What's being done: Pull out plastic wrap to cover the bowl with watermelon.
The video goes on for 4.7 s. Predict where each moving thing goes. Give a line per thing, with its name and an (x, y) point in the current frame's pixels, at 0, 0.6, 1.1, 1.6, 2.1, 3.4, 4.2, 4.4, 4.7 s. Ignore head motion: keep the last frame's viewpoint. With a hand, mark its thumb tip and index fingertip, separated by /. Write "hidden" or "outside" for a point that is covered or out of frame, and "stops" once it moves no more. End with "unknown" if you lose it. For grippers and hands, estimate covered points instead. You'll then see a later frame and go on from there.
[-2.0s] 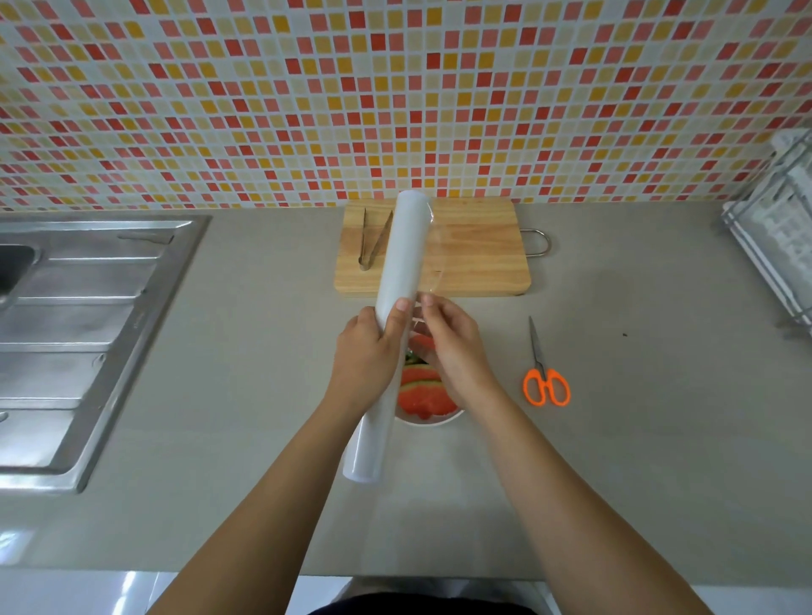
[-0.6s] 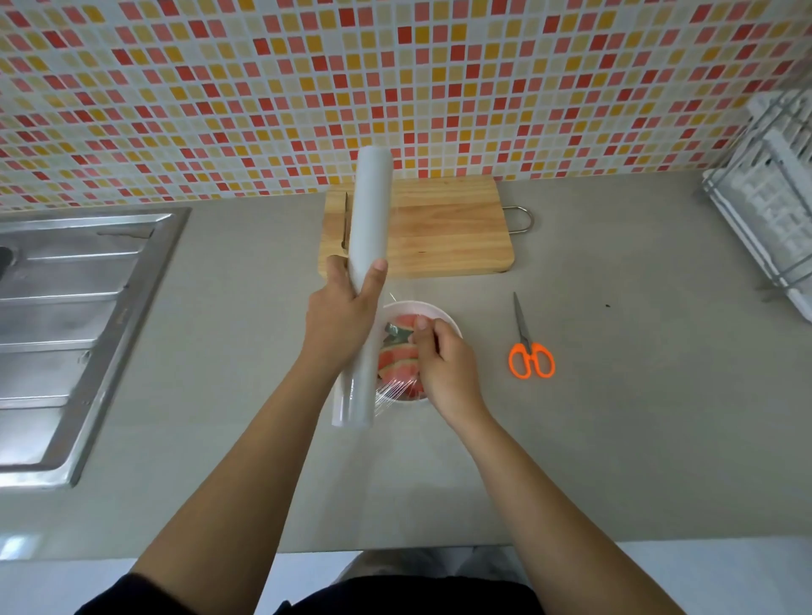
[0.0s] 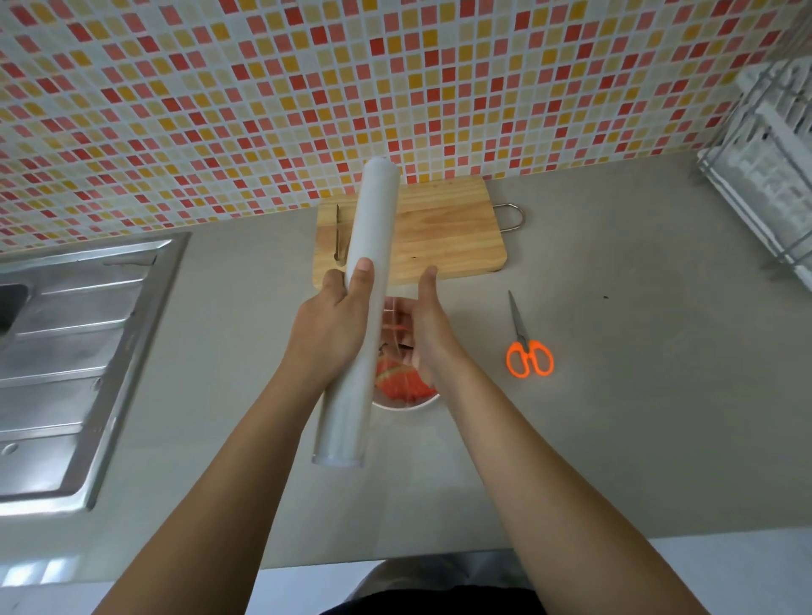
roll of plastic wrap: (360, 311) (396, 337) (407, 358) (403, 360) (396, 349) (338, 315) (335, 311) (339, 313) (344, 310)
left hand: (359, 257)/(356, 291) (400, 296)/(387, 326) (427, 323)/(395, 351) (408, 330)/(397, 345) (398, 323)/(407, 326) (331, 305)/(364, 320) (330, 307)/(349, 314) (336, 308)/(354, 313) (340, 294)/(359, 302)
right hand: (427, 265)/(368, 308) (462, 282)/(449, 300) (465, 319)/(459, 340) (460, 317)/(456, 342) (464, 279)/(439, 304) (362, 219)/(366, 232) (372, 207)/(373, 219) (386, 203)/(386, 212) (404, 174)/(398, 185)

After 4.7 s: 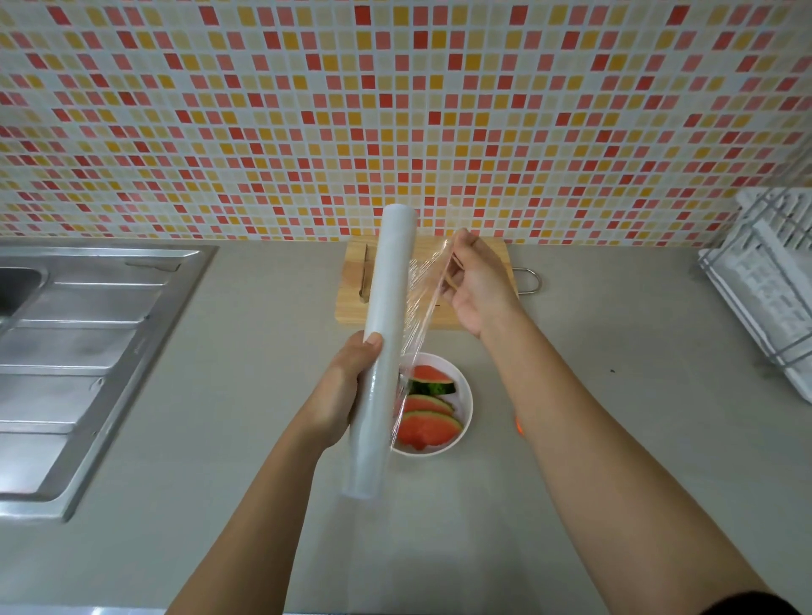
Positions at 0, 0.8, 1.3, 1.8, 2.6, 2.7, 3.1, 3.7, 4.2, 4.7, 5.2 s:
roll of plastic wrap: (382, 350) (377, 344) (389, 338) (392, 346) (384, 315) (382, 312) (378, 306) (391, 301) (387, 339) (393, 360) (401, 368)
left hand: (383, 335)/(394, 344) (378, 330)/(378, 320) (391, 327)/(396, 321) (395, 329)/(397, 337) (381, 300)/(392, 318) (380, 298)/(390, 316) (374, 290)/(388, 309) (400, 292)/(386, 279) (400, 319)/(386, 330) (394, 338)/(391, 364) (395, 343)/(405, 369)
right hand: (454, 235)/(448, 243) (437, 302)/(421, 310) (424, 333)/(403, 345) (444, 348)/(428, 366) (416, 362)/(404, 385) (415, 360)/(405, 383) (425, 356)/(412, 377) (446, 363)/(426, 389) (434, 303)/(404, 319) (450, 303)/(420, 310) (439, 297)/(427, 299)

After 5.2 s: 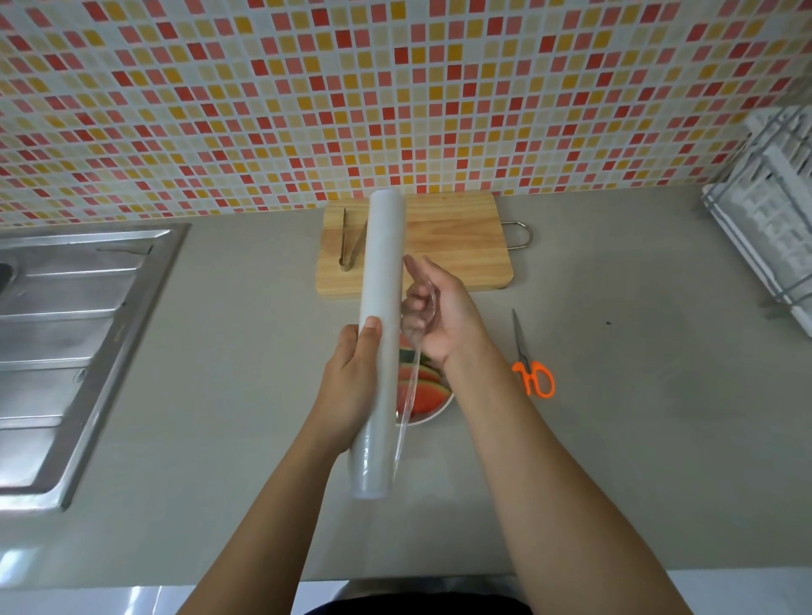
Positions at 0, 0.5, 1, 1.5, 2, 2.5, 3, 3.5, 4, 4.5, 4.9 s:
roll of plastic wrap: (378, 342) (387, 363) (395, 367) (373, 345) (371, 350) (387, 327) (377, 321) (356, 296) (349, 266) (350, 282) (332, 270)
left hand: (369, 317)/(384, 343) (378, 334)/(396, 355) (389, 340)/(407, 353) (363, 324)/(376, 346) (379, 347)/(372, 351) (390, 324)/(385, 317) (378, 315)/(373, 309) (350, 288)/(363, 305) (337, 266)/(363, 287) (344, 268)/(353, 294) (325, 256)/(338, 285)
right hand: (416, 263)/(403, 265) (437, 259)/(416, 263) (435, 246)/(425, 266) (478, 230)/(450, 232) (449, 303)/(429, 308) (425, 318)/(402, 341) (434, 326)/(416, 344) (402, 332)/(375, 357) (397, 346)/(381, 355) (440, 318)/(407, 337) (380, 341)/(361, 372)

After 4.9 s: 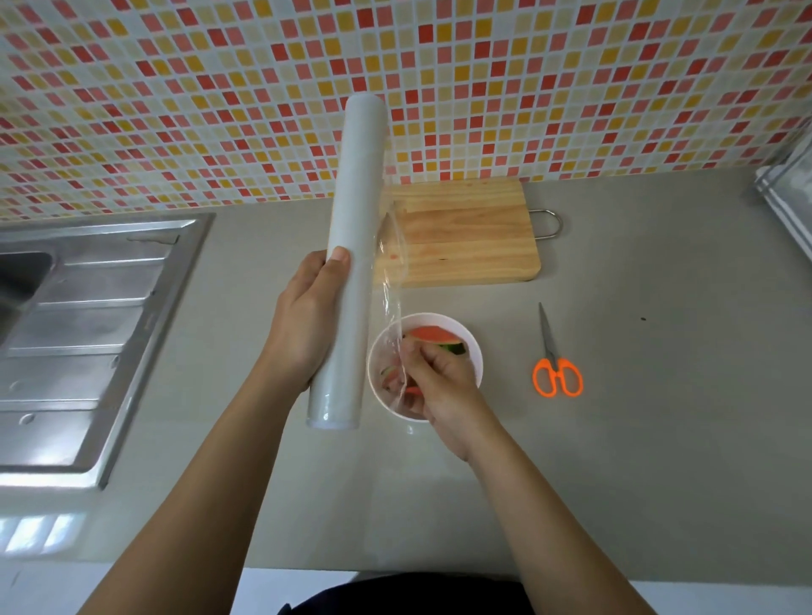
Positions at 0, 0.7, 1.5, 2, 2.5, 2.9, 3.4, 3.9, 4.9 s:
roll of plastic wrap: (350, 260) (358, 269) (367, 289) (364, 281) (367, 295) (369, 299) (392, 303) (418, 344) (352, 359)
left hand: (344, 246)/(357, 275) (352, 255)/(365, 284) (358, 274)/(375, 297) (356, 266)/(366, 296) (365, 281)/(366, 282) (367, 284)/(367, 284) (406, 298)/(386, 313) (433, 330)/(409, 347) (376, 357)/(347, 367)
right hand: (400, 333)/(380, 364) (439, 238)/(402, 271) (418, 205)/(414, 215) (456, 241)/(406, 257) (430, 265)/(401, 295) (419, 286)/(401, 299) (483, 280)/(469, 295) (505, 326)/(495, 337) (484, 334)/(476, 349)

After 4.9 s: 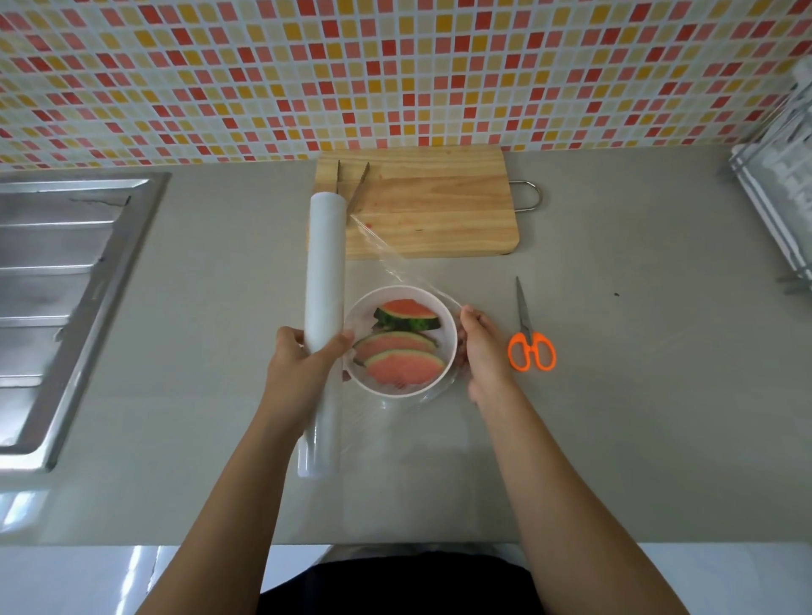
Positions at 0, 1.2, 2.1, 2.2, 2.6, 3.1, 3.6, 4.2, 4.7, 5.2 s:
left hand: (348, 330)/(317, 341) (351, 324)/(325, 336) (355, 320)/(332, 331) (355, 320)/(331, 331) (354, 319)/(331, 331) (353, 319)/(332, 333) (351, 319)/(332, 333) (343, 324)/(340, 350) (327, 333)/(302, 336) (312, 340)/(317, 360)
right hand: (461, 308)/(452, 323) (470, 317)/(474, 310) (474, 270)/(455, 275) (461, 263)/(444, 277) (466, 256)/(438, 269) (476, 269)/(448, 300) (453, 296)/(444, 283) (463, 308)/(445, 301) (468, 311)/(452, 301) (469, 310)/(455, 299)

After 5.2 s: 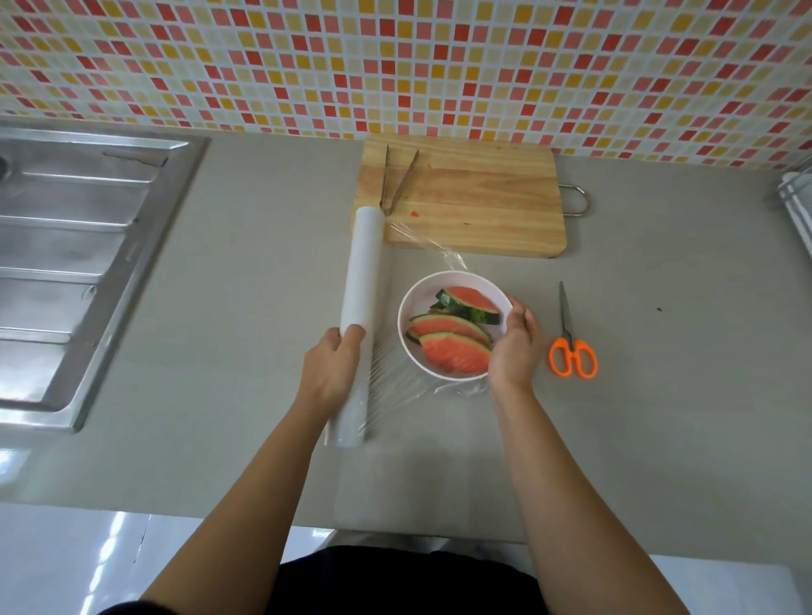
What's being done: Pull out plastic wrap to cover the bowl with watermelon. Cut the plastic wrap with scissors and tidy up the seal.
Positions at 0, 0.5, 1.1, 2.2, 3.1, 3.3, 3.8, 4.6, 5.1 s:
roll of plastic wrap: (358, 323) (367, 273) (364, 278) stops
white bowl of watermelon slices: (455, 326) (466, 285) stops
orange-handled scissors: (570, 339) (570, 339) (570, 339) (570, 336) (454, 309) (402, 321) (409, 406) (369, 431) (368, 425)
left hand: (360, 324)/(359, 345) (376, 282)/(361, 285) (364, 314)/(354, 324) (350, 335)/(352, 325) (349, 336)/(351, 325) (349, 337)/(350, 328) stops
right hand: (517, 310)/(503, 297) (523, 277)/(512, 261) (525, 273)/(513, 260) (564, 348)/(586, 337) (451, 329)/(454, 303) (391, 353)/(398, 323) (386, 430)/(396, 414) (348, 438)/(358, 451) (350, 436)/(362, 442)

